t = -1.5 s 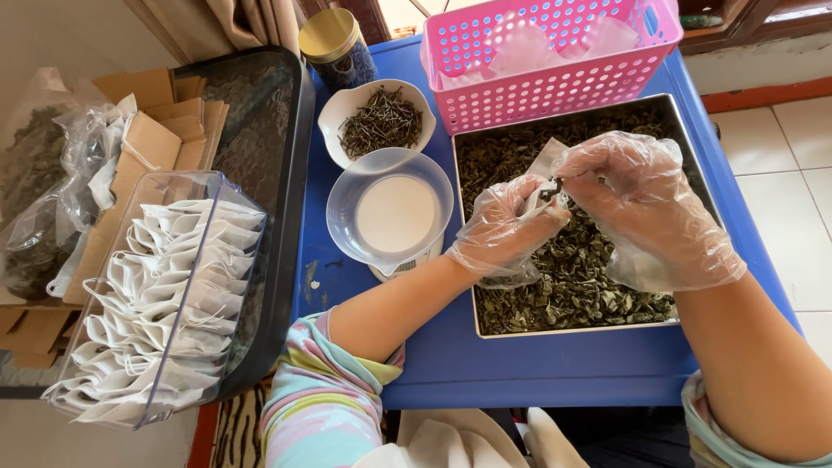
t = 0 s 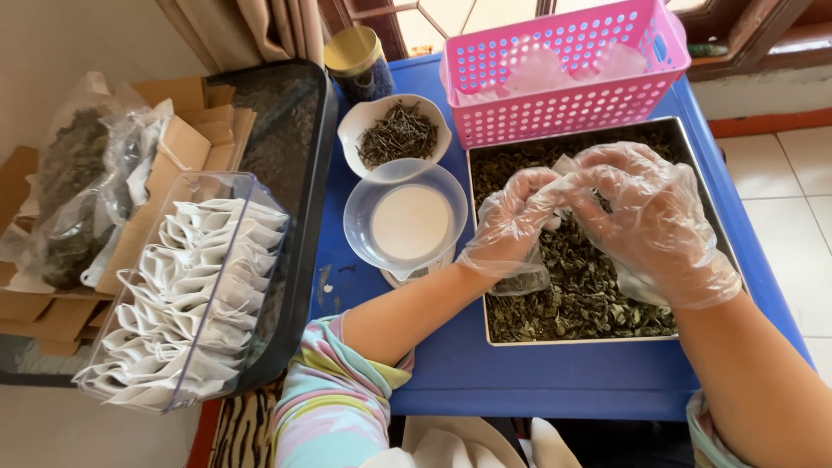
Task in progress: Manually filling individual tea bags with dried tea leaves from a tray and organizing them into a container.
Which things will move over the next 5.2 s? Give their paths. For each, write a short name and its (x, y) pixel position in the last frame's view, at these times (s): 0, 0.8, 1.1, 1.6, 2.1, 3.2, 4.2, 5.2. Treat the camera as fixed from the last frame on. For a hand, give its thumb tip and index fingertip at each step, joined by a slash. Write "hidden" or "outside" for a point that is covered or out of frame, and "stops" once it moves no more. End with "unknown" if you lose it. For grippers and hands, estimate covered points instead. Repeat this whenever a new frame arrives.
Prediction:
white tea bag: (550, 203) (537, 194) (542, 190) (537, 188) (538, 191) (522, 181) (546, 200) (543, 199)
pinch of dried tea leaves: hidden hidden hidden hidden hidden hidden (579, 176) (562, 187)
left hand: (562, 190)/(564, 183) (538, 182)/(544, 166) (536, 175)/(539, 164) (544, 179)/(553, 167) (552, 208)/(559, 202) (534, 184)/(530, 190) (561, 205)/(557, 201) (563, 202)/(554, 208)
right hand: (570, 189)/(572, 188) (583, 200)/(537, 167) (550, 178)/(545, 172) (548, 199)/(540, 187) (569, 192)/(543, 186) (525, 291)/(527, 263) (587, 183)/(563, 170) (579, 181)/(564, 177)

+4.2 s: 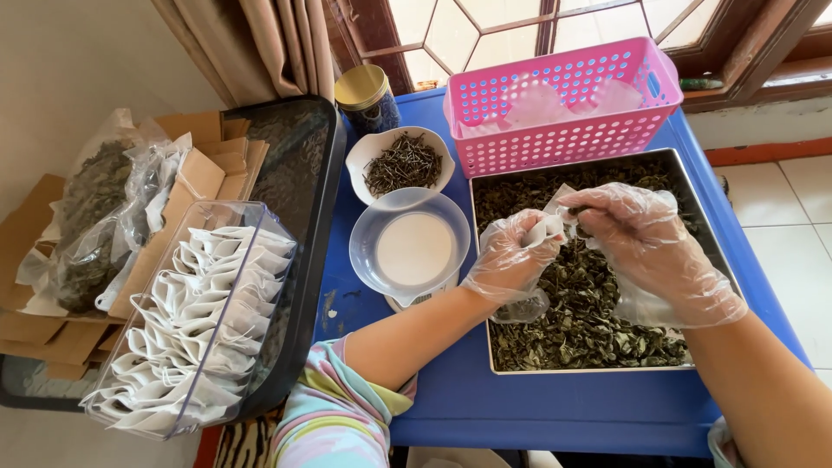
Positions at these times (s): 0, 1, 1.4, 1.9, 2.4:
pinch of dried tea leaves: (576, 211) (560, 221) (554, 229) (551, 232) hidden
left hand: (561, 237)/(557, 233) (563, 234)/(554, 239) (561, 243)/(561, 233) (562, 244)/(572, 241) (563, 240)/(562, 245)
right hand: (584, 217)/(560, 204) (576, 216)/(562, 212) (571, 227)/(551, 215) (578, 218)/(569, 211) (566, 229)/(556, 223)

